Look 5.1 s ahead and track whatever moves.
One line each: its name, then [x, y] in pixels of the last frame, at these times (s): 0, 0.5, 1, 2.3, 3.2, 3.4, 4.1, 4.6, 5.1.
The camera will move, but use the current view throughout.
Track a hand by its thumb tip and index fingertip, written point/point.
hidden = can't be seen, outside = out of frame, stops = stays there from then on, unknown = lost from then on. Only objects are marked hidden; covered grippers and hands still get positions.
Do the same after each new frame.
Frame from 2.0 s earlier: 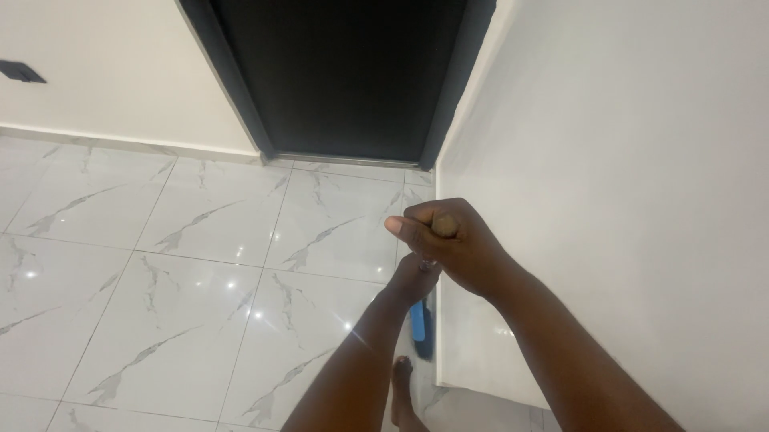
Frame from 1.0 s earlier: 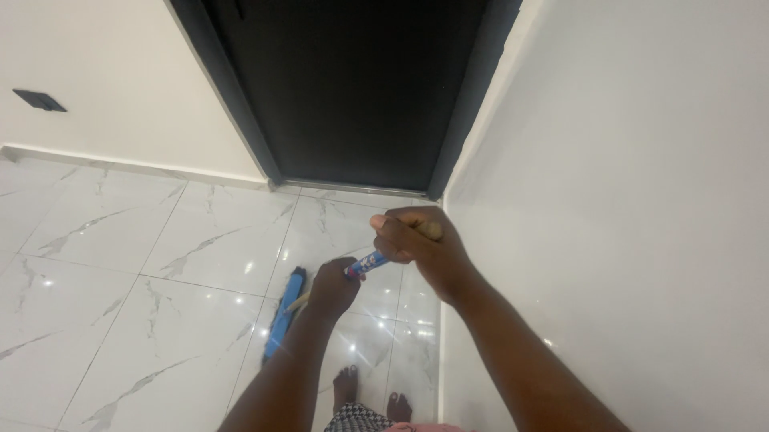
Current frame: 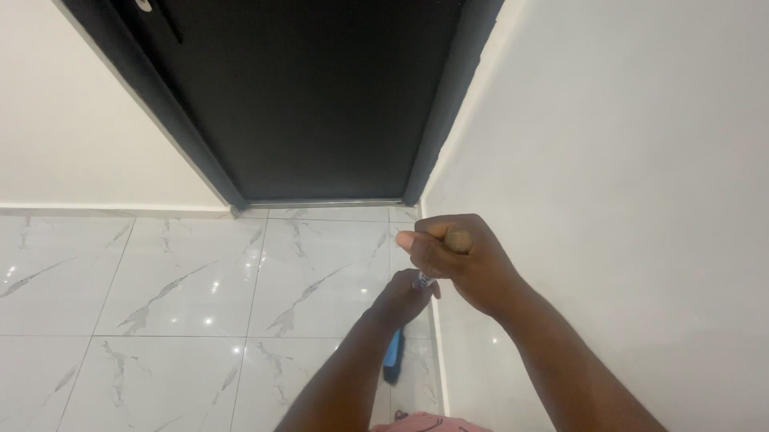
blue broom with wooden handle: [423, 281] [338, 272] [380, 230] [343, 174] [427, 109] [407, 99] [298, 91] [231, 114] [292, 84]
left hand: [429, 286]/[433, 297] [348, 276]/[353, 283] [393, 248]/[398, 255] [342, 196]/[348, 195] [432, 144]/[440, 147] [416, 133]/[424, 142] [317, 120]/[321, 128] [252, 146]/[258, 150] [320, 120]/[323, 128]
right hand: [401, 235]/[433, 269] [353, 229]/[389, 263] [380, 156]/[418, 192] [359, 110]/[379, 133] [420, 31]/[430, 48] [391, 23]/[409, 43] [282, 20]/[298, 42] [212, 40]/[239, 61] outside

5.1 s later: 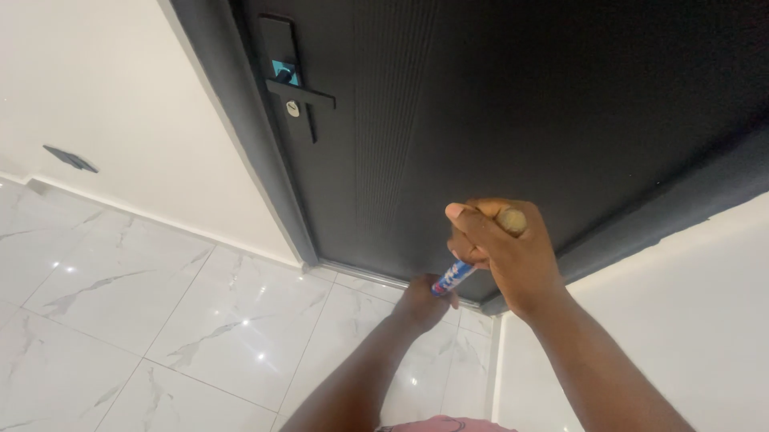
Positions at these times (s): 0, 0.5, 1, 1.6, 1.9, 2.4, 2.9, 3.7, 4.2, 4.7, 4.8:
blue broom with wooden handle: [441, 287] [415, 271] [300, 252] [263, 258] [267, 262] [289, 360] outside [332, 429] [239, 383] outside outside
left hand: [448, 293]/[450, 302] [430, 282]/[428, 295] [321, 261]/[325, 266] [268, 277]/[269, 267] [273, 270]/[254, 269] [289, 352]/[275, 363] outside [331, 423]/[326, 431] [205, 374]/[209, 368] outside outside
right hand: [454, 211]/[483, 250] [414, 219]/[435, 247] [281, 201]/[319, 223] [260, 196]/[294, 206] [219, 168]/[269, 185] [150, 319]/[231, 299] outside outside/[264, 401] outside/[223, 363] outside/[225, 427] outside/[274, 431]

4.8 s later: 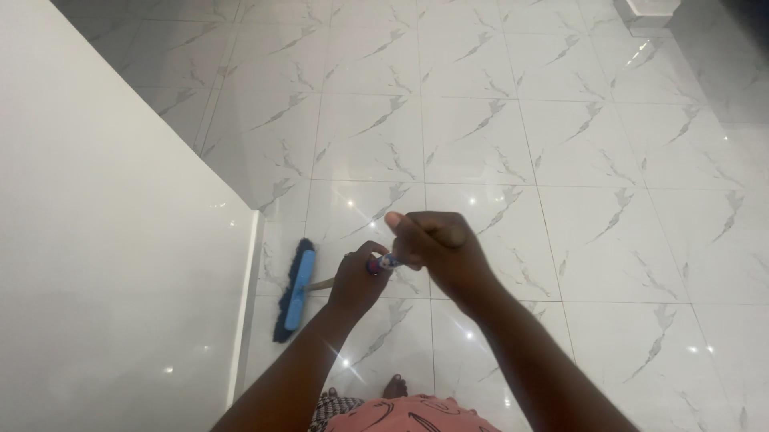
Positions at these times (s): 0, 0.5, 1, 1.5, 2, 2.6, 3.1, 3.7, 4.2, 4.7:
blue broom with wooden handle: [379, 265] [440, 268] [490, 243] [440, 160] [367, 168] [424, 144] [377, 95] [364, 88] [441, 63] [433, 28]
left hand: [391, 263]/[385, 256] [448, 278]/[450, 277] [505, 257]/[503, 263] [449, 179]/[455, 179] [372, 189]/[379, 184] [455, 166]/[460, 173] [395, 122]/[401, 126] [373, 121]/[379, 124] [456, 92]/[461, 105] [443, 58]/[448, 71]
right hand: [393, 216]/[411, 261] [450, 213]/[495, 255] [473, 174]/[506, 219] [428, 73]/[468, 114] [370, 101]/[393, 135] [399, 77]/[423, 103] [358, 5]/[387, 38] [359, 4]/[374, 35] outside/[441, 15] outside

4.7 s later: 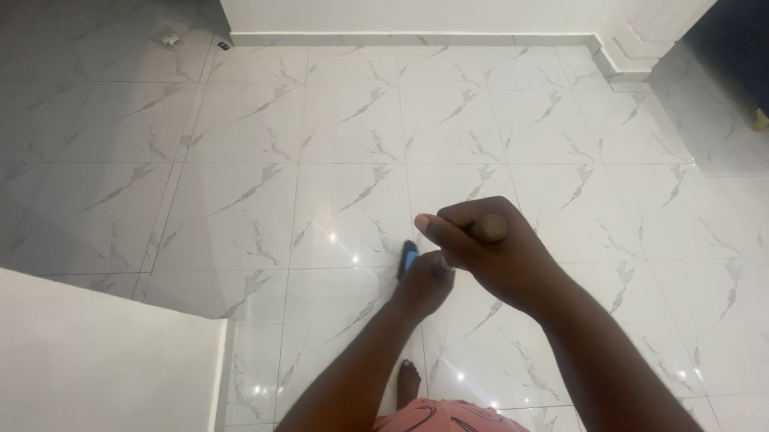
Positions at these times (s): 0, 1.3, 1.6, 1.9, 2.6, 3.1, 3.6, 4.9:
blue broom with wooden handle: [443, 263] [487, 251] [488, 210] [423, 152] [369, 134] [408, 131] [388, 85] [392, 47]
left hand: [451, 257]/[457, 265] [502, 248]/[502, 255] [502, 225]/[497, 230] [432, 170]/[432, 163] [371, 160]/[381, 165] [447, 140]/[452, 140] [400, 111]/[411, 122] [403, 77]/[414, 87]
right hand: [421, 221]/[465, 263] [467, 196]/[507, 218] [467, 151]/[502, 179] [404, 87]/[440, 118] [353, 68]/[376, 95] [376, 72]/[405, 89] [362, 9]/[384, 40] outside

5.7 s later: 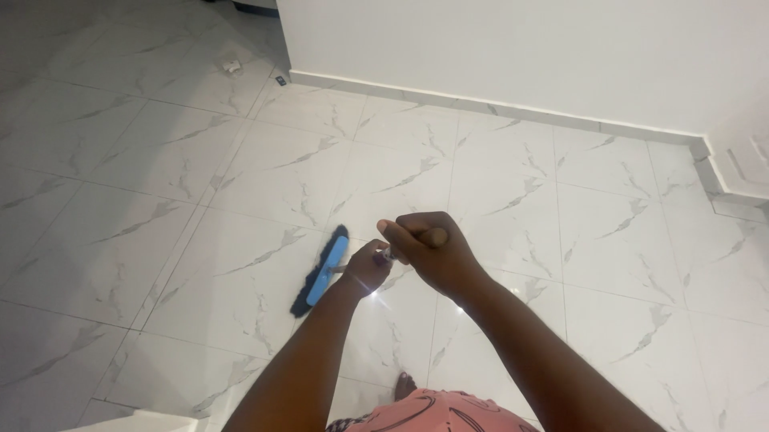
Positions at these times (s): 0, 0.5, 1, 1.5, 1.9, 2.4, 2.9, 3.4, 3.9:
blue broom with wooden handle: [384, 254] [475, 286] [515, 245] [403, 192] [419, 172] [457, 186] [415, 123] [401, 135] [426, 157]
left hand: [391, 258]/[387, 253] [493, 279]/[495, 280] [516, 258]/[513, 253] [397, 207]/[405, 205] [413, 200]/[427, 200] [488, 197]/[491, 197] [423, 149]/[431, 158] [414, 157]/[419, 164] [462, 174]/[466, 168]
right hand: [382, 225]/[406, 258] [455, 235]/[480, 270] [502, 184]/[531, 228] [422, 137]/[438, 172] [427, 105]/[437, 139] [425, 120]/[453, 139] [411, 43]/[425, 80] [388, 69]/[413, 97] [382, 90]/[408, 109]

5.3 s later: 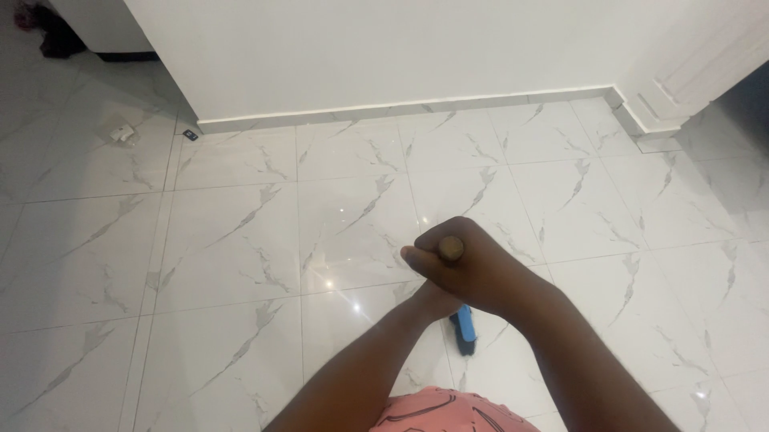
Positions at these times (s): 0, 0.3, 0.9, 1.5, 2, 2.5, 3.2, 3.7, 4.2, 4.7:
blue broom with wooden handle: [458, 295] [451, 237] [393, 206] [489, 140] [458, 112] [432, 133] [501, 99] [441, 39] [395, 72] [420, 52]
left hand: [491, 270]/[489, 253] [454, 238]/[452, 247] [393, 225]/[388, 219] [487, 155]/[492, 169] [449, 133]/[448, 140] [425, 153]/[424, 156] [503, 126]/[500, 137] [433, 68]/[439, 70] [393, 106]/[397, 110] [433, 80]/[435, 87]
right hand: [403, 253]/[450, 280] [436, 188]/[480, 232] [412, 155]/[434, 187] [486, 79]/[512, 107] [463, 38]/[493, 65] [453, 74]/[473, 97] [501, 31]/[526, 49] outside [404, 5]/[427, 23] outside

